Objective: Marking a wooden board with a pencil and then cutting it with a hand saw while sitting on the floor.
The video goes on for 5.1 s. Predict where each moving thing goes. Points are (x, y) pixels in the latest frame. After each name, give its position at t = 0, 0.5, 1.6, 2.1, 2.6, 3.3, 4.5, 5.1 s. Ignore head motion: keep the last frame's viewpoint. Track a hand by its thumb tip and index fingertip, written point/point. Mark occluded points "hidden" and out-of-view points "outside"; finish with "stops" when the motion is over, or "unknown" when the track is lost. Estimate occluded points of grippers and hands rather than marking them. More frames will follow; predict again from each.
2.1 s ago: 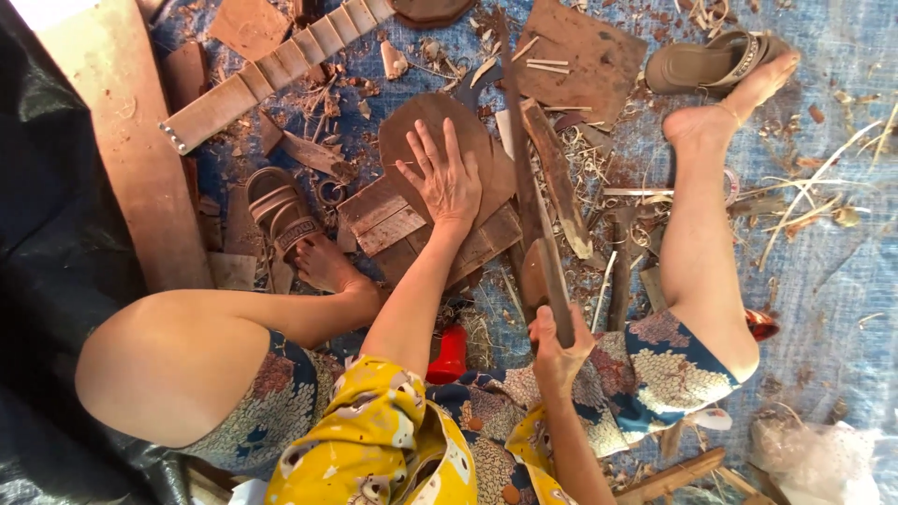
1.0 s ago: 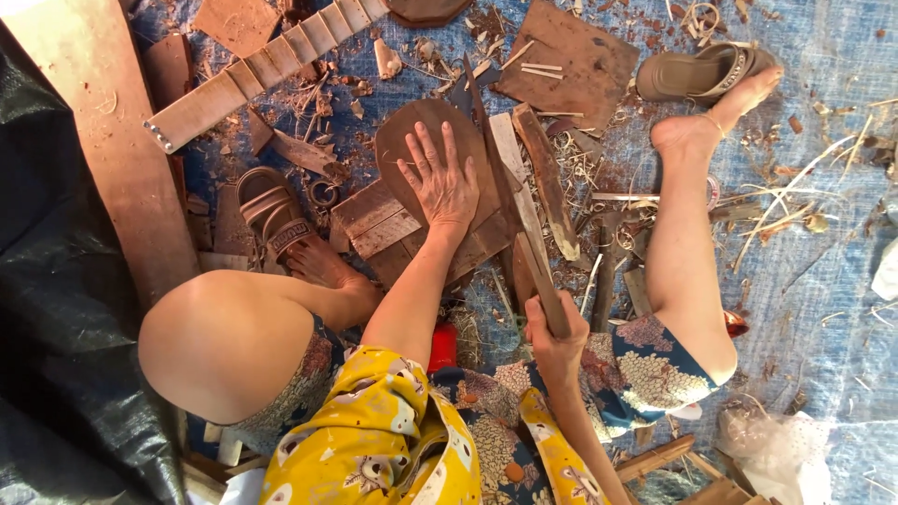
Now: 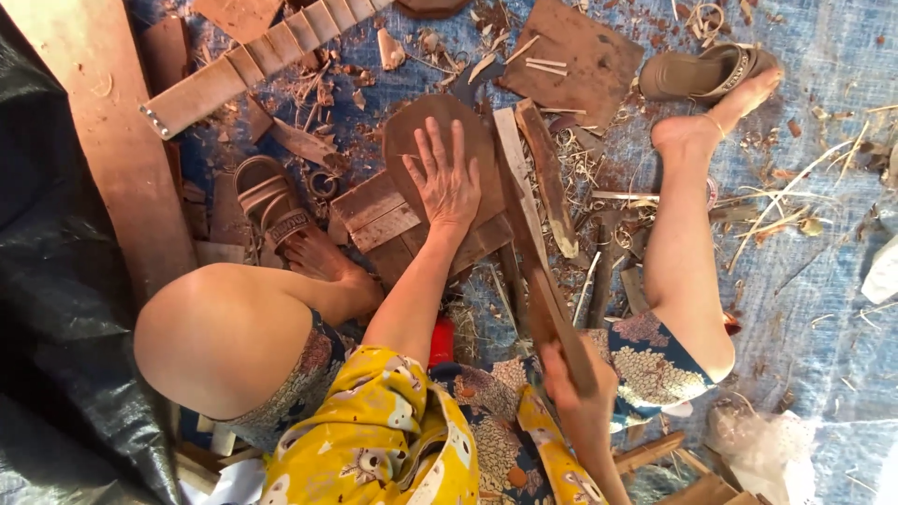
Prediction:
hand saw with wooden handle: (529, 252) (527, 265) (518, 190) (517, 178) (525, 167) (529, 194) (531, 249) (535, 204)
rounded dark wooden board: (442, 160) (447, 158) (451, 156) (449, 145) (453, 146) (461, 153) (457, 155) (470, 160)
left hand: (473, 161)/(456, 126) (479, 161)/(463, 125) (478, 150)/(464, 116) (482, 150)/(466, 114) (482, 153)/(469, 117) (490, 161)/(485, 126) (486, 162)/(477, 126) (488, 165)/(484, 130)
right hand: (544, 337)/(546, 363) (542, 364)/(542, 364) (520, 275)/(518, 285) (517, 268)/(513, 276) (534, 251)/(531, 285) (530, 281)/(529, 290) (535, 337)/(529, 348) (530, 290)/(528, 304)

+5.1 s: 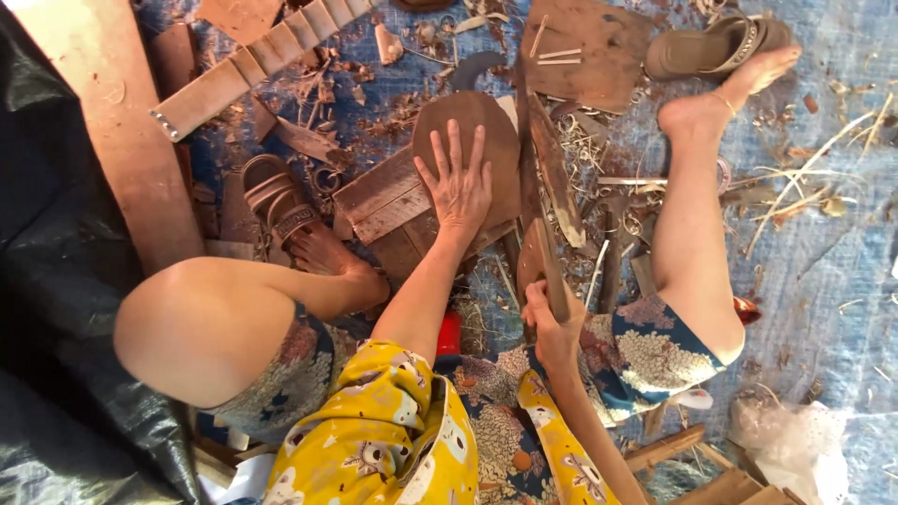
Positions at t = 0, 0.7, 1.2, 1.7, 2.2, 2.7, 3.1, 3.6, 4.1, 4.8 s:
hand saw with wooden handle: (532, 196) (529, 240) (532, 220) (524, 181) (540, 187) (540, 243) (535, 256) (544, 268) stops
right hand: (529, 283)/(528, 296) (535, 336)/(529, 342) (538, 311)/(531, 334) (528, 271)/(522, 280) (536, 296)/(527, 303) (549, 360)/(540, 371) (538, 374)/(534, 377) (554, 390)/(548, 396) (560, 395)/(554, 400) (565, 391)/(557, 397)

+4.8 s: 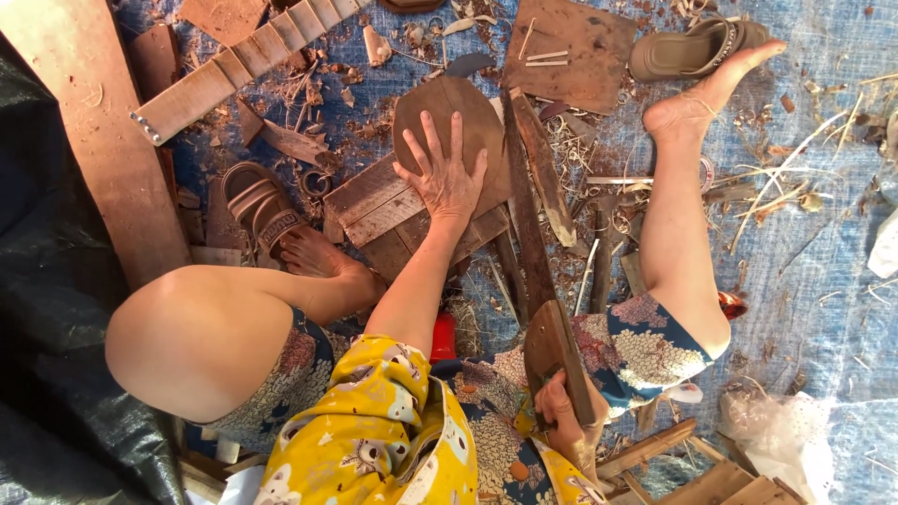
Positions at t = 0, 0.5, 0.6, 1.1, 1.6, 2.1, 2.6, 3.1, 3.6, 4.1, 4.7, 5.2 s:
hand saw with wooden handle: (533, 264) (534, 265) (535, 256) (530, 245) (529, 213) (540, 245) (528, 243) (511, 221) (519, 188) (535, 207) (534, 173) (535, 189)
rounded dark wooden board: (450, 143) (450, 142) (450, 143) (451, 147) (455, 146) (455, 144) (457, 148) (433, 132) (430, 128) (439, 128) (444, 123) (447, 126)
left hand: (483, 154)/(456, 115) (482, 154)/(455, 116) (483, 154)/(456, 115) (481, 154)/(464, 118) (488, 160)/(471, 122) (489, 158)/(467, 119) (487, 157)/(459, 119) (460, 142)/(443, 108) (465, 148)/(452, 111) (469, 147)/(459, 111) stops
right hand: (556, 382)/(548, 388) (557, 384)/(551, 392) (553, 371)/(548, 377) (548, 324)/(541, 348) (546, 290)/(542, 310) (563, 345)/(562, 348) (537, 340)/(533, 348) (516, 320)/(511, 330) (543, 277)/(539, 265) (570, 288)/(570, 283) (557, 241)/(567, 269) (565, 258)/(570, 280)

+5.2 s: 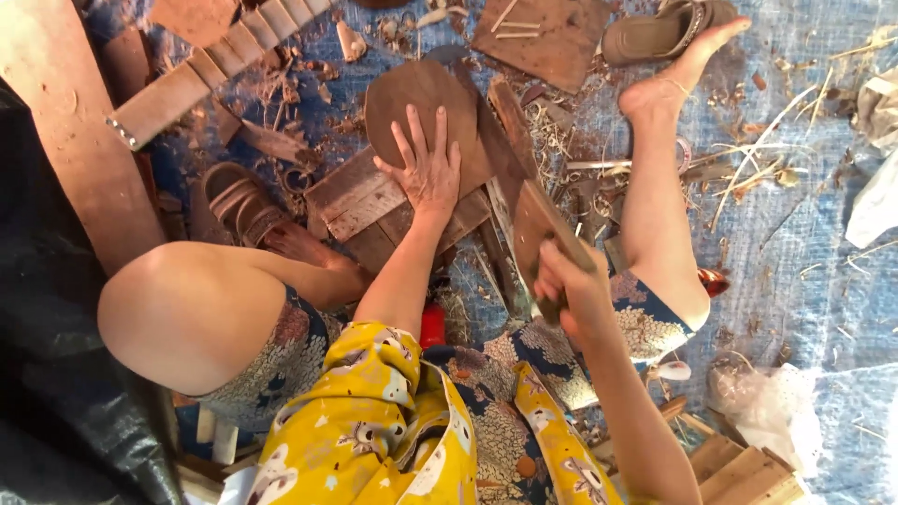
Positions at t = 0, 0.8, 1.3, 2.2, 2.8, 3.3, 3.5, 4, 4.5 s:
hand saw with wooden handle: (515, 182) (545, 256) (543, 252) (526, 216) (494, 190) (490, 196) (486, 194) (531, 236) (527, 218)
rounded dark wooden board: (427, 125) (441, 129) (444, 125) (441, 132) (412, 121) (408, 122) (411, 124) (414, 120) (424, 120)
left hand: (453, 143)/(444, 110) (466, 147)/(454, 111) (469, 147)/(458, 110) (465, 145)/(456, 112) (445, 124)/(420, 89) (447, 128)/(430, 91) (439, 133)/(427, 98) (448, 139)/(429, 103) (456, 140)/(441, 104)
right hand: (548, 249)/(554, 270) (587, 354)/(585, 356) (585, 348)/(583, 348) (551, 288)/(554, 315) (516, 273)/(515, 288) (514, 285)/(508, 303) (503, 290)/(499, 307) (568, 335)/(568, 343) (568, 291)/(569, 299)

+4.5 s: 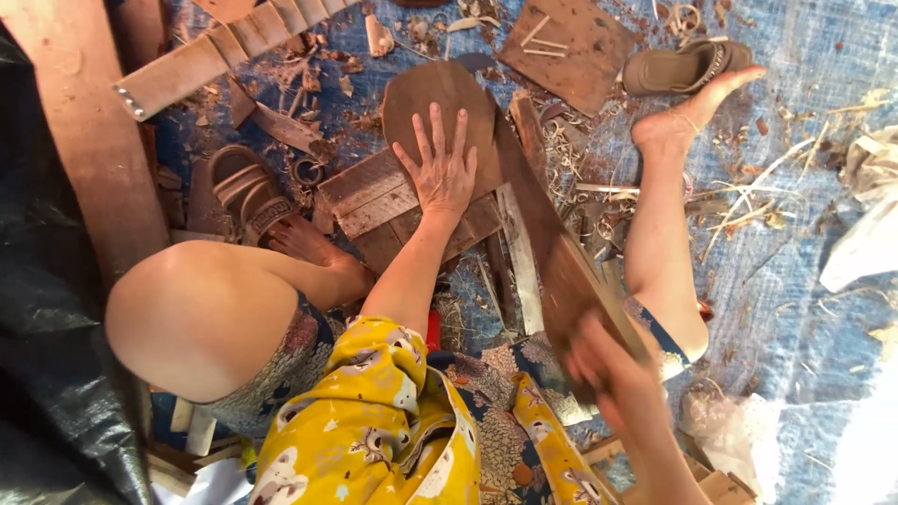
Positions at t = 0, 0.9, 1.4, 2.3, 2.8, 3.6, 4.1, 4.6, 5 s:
hand saw with wooden handle: (549, 245) (540, 218) (533, 209) (537, 207) (537, 217) (529, 211) (528, 179) (534, 182) (543, 229)
rounded dark wooden board: (442, 128) (444, 130) (447, 130) (454, 140) (458, 137) (442, 121) (439, 119) (444, 118) (438, 122)
right hand: (584, 323)/(584, 331) (569, 287)/(574, 316) (566, 278)/(568, 300) (561, 276)/(562, 285) (556, 285)/(562, 311) (540, 289)/(538, 323) (544, 248)/(552, 274) (554, 254)/(564, 280) (575, 285)/(580, 309)

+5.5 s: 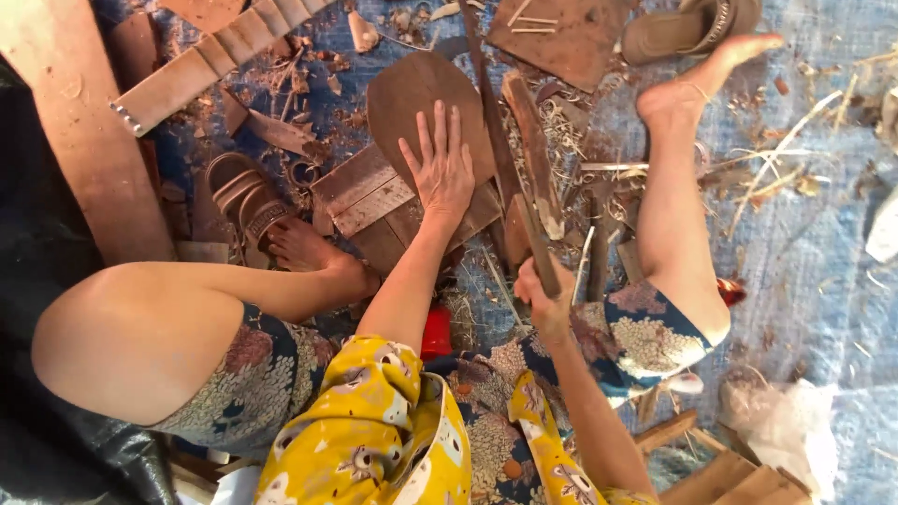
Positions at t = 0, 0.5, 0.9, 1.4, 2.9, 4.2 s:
hand saw with wooden handle: (507, 175) (602, 139) (589, 133) (576, 120) (602, 111) (602, 111)
rounded dark wooden board: (429, 119) (435, 129) (438, 127) (438, 127) (419, 88) (418, 117)
long-handled hooked knife: (508, 244) (508, 244) (508, 244) (508, 244) (509, 218) (574, 205)
left hand: (462, 144)/(455, 109) (461, 155)/(450, 117) (463, 153)/(448, 116) (462, 155)/(450, 118) (401, 100)/(400, 88) (390, 100)/(394, 87)
right hand: (527, 262)/(526, 284) (560, 212)/(572, 213) (548, 228)/(564, 207) (546, 175)/(559, 182) (512, 253)/(534, 235) (547, 264)/(557, 223)

